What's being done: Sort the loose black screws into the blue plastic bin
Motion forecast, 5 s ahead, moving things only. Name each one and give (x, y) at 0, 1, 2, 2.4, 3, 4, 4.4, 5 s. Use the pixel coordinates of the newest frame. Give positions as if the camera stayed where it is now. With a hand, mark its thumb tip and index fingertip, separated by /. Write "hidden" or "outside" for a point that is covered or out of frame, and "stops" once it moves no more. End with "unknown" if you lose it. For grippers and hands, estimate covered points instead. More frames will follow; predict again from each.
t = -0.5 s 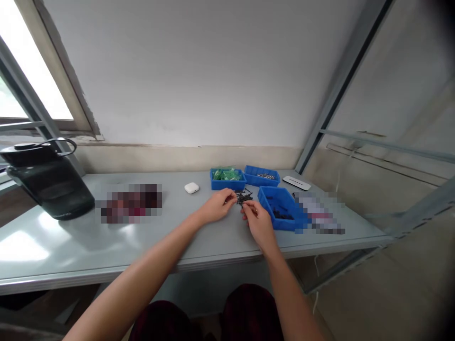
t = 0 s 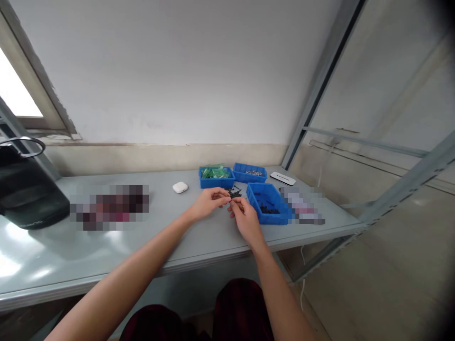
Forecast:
small black screw: (231, 200) (228, 202) (229, 197) (228, 202) (228, 201) (224, 196) (213, 197) (212, 199)
left hand: (231, 199)/(231, 200) (228, 203)/(229, 197) (227, 195)/(228, 193) (230, 207)/(225, 204) (228, 203)/(228, 203) (224, 193)/(224, 195) (216, 199)/(219, 198) (212, 201)/(215, 201)
right hand: (232, 202)/(229, 204) (232, 203)/(230, 204) (231, 203)/(230, 201) (231, 203)/(225, 201) (234, 202)/(230, 201) (227, 208)/(225, 199) (233, 201)/(253, 184) (236, 200)/(260, 185)

